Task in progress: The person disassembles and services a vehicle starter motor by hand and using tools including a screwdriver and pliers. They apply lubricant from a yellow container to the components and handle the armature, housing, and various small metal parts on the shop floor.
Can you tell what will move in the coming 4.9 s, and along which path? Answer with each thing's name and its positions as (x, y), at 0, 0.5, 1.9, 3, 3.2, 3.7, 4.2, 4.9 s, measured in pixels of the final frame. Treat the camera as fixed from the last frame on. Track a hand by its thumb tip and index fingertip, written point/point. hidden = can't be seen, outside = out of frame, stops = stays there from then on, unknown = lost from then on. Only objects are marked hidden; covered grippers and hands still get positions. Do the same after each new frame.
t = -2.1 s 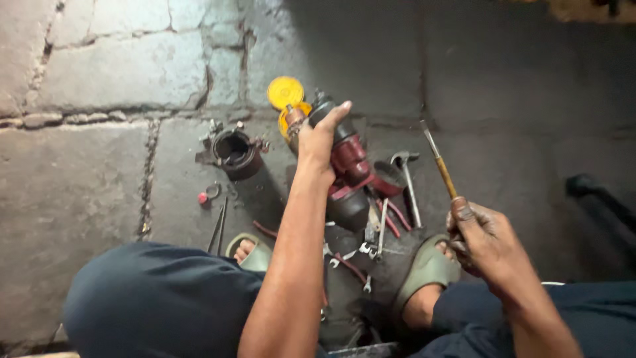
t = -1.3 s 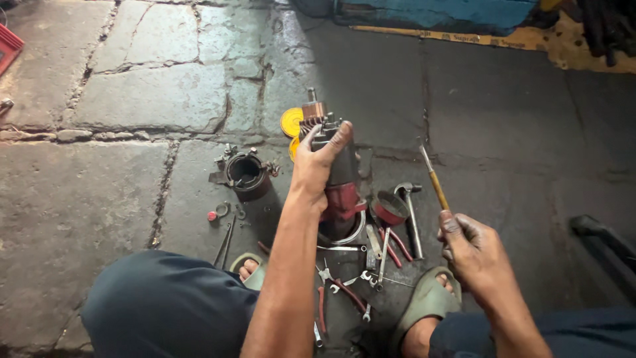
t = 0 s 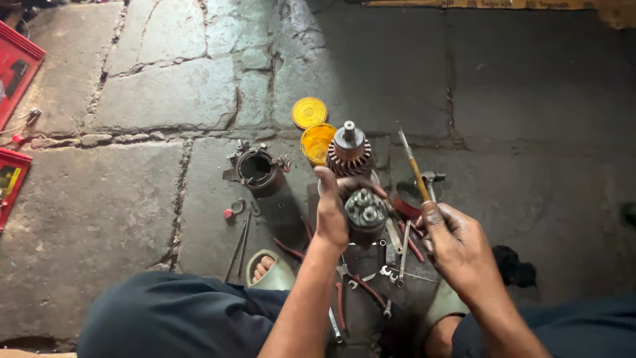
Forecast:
starter motor assembly with armature and solenoid: (356, 184) (368, 224) (354, 218) (358, 204) (359, 206) (355, 211) stops
screwdriver with green handle and yellow shaft: (420, 184) (422, 191) (419, 245) (401, 259) (400, 257) (397, 262) (396, 270) (396, 273)
left hand: (314, 170)/(378, 195) (345, 215)/(397, 237) (297, 192)/(291, 187) (337, 168)/(341, 166) (339, 169)/(340, 167) (337, 173)/(339, 168) stops
right hand: (426, 206)/(419, 231) (426, 210)/(416, 230) (424, 277)/(430, 270) (414, 273)/(404, 262) (414, 274)/(402, 265) (410, 279)/(397, 271) (403, 289)/(390, 276) (407, 287)/(396, 281)

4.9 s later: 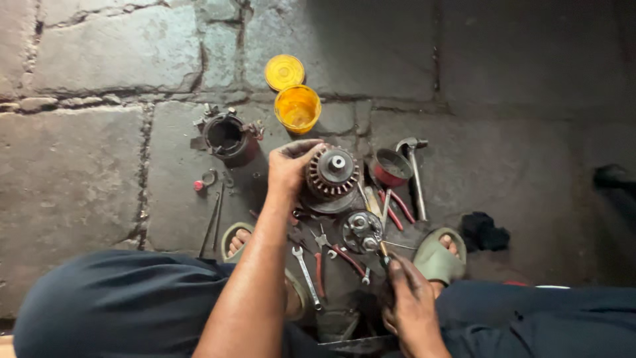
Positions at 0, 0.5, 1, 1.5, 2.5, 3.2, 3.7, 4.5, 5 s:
screwdriver with green handle and yellow shaft: (384, 251) (419, 228) (340, 252) (310, 248) (319, 237) (351, 269) (436, 190) (381, 253) hidden
left hand: (321, 147)/(322, 142) (274, 127)/(320, 143) (264, 131)/(315, 140) (265, 135)/(318, 143) (265, 136)/(318, 145) (269, 137)/(320, 146) (274, 139)/(315, 145) (270, 221)/(270, 224) (225, 218)/(218, 222)
right hand: (395, 265)/(383, 259) (432, 268)/(436, 245) (357, 301)/(356, 267) (321, 279)/(324, 243) (327, 275)/(331, 238) (351, 309)/(371, 272) (421, 199)/(424, 200) (383, 247)/(395, 263) (370, 230)/(370, 229)

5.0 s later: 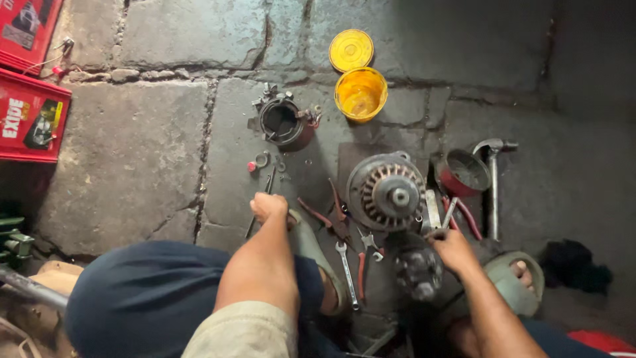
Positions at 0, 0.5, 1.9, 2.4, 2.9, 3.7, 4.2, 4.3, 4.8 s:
starter motor assembly with armature and solenoid: (395, 211) (395, 211) (395, 211) (395, 211) (395, 211) (392, 207) (390, 283) (392, 275) (402, 231)
long thin through bolt: (256, 214) (262, 196) hidden hidden hidden hidden hidden hidden hidden
left hand: (274, 197)/(268, 199) (266, 195)/(260, 193) (290, 56)/(302, 35) (275, 188)/(279, 173) (357, 190)/(367, 158) (347, 223)/(377, 150) (376, 156)/(398, 122) (388, 134)/(393, 97) outside
right hand: (424, 235)/(424, 233) (426, 233)/(427, 236) (475, 293)/(508, 258) (428, 297)/(415, 268) unknown

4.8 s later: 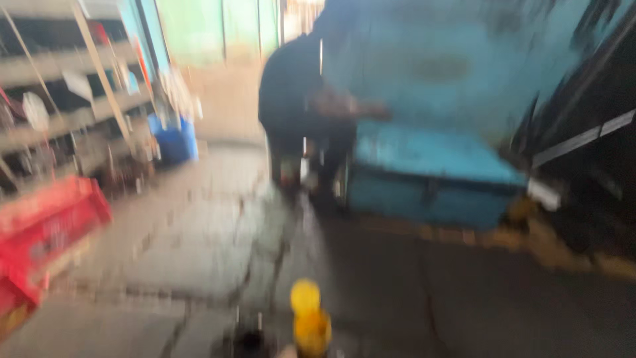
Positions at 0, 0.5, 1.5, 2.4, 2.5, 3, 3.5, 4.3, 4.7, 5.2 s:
starter motor assembly with armature and solenoid: outside outside outside outside outside (344, 346) stops
left hand: (341, 251)/(327, 240) outside outside outside outside/(291, 357) outside outside outside outside outside
right hand: (363, 333)/(369, 307) outside/(376, 324) (359, 338)/(373, 311) (394, 345)/(391, 304) (415, 337)/(403, 300) outside/(405, 337) outside/(393, 357) outside outside outside

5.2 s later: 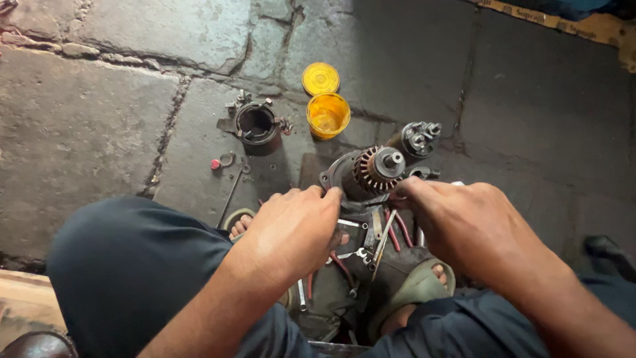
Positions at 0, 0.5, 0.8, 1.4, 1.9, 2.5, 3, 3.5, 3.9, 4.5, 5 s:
long thin through bolt: (368, 205) (371, 205) (374, 207) (397, 211) (402, 206) (407, 201) (407, 199) (466, 227) outside hidden hidden
left hand: (343, 243)/(322, 215) (346, 245)/(327, 215) (355, 243)/(337, 219) (370, 212)/(350, 197) (397, 216)/(400, 198) (405, 212)/(412, 199) (405, 214)/(408, 202) (433, 230)/(446, 202) (545, 279)/(572, 250) (600, 310)/(633, 277) (581, 320)/(601, 282)
right hand: (424, 218)/(400, 195) (402, 204)/(427, 201) (393, 200)/(434, 208) (432, 218)/(425, 202) (411, 211)/(422, 191) (416, 207)/(432, 197) (422, 222)/(416, 204) (494, 239)/(505, 217) outside outside (530, 354)/(525, 354)

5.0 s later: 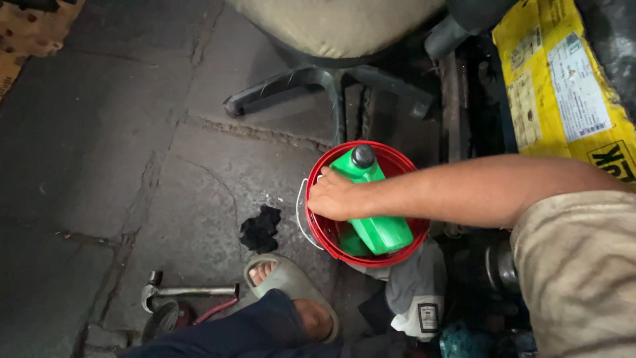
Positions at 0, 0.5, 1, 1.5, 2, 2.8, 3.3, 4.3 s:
red plastic bucket: (367, 204) (367, 204) (357, 205) (356, 214) (355, 217) (342, 222) (344, 223) (348, 218)
left hand: (223, 301)/(180, 290) (312, 276)/(282, 260) (327, 233)/(311, 242) (320, 234)/(309, 243) (312, 235)/(301, 235) (296, 247)/(288, 250) (300, 248)/(297, 255) (317, 235)/(304, 236)
right hand: (323, 208)/(325, 207) (322, 204)/(325, 205) (325, 215)/(326, 208) (329, 214)/(323, 206) (324, 205)/(319, 200) (304, 215)/(304, 215) (322, 226)/(314, 228) (324, 198)/(322, 197)

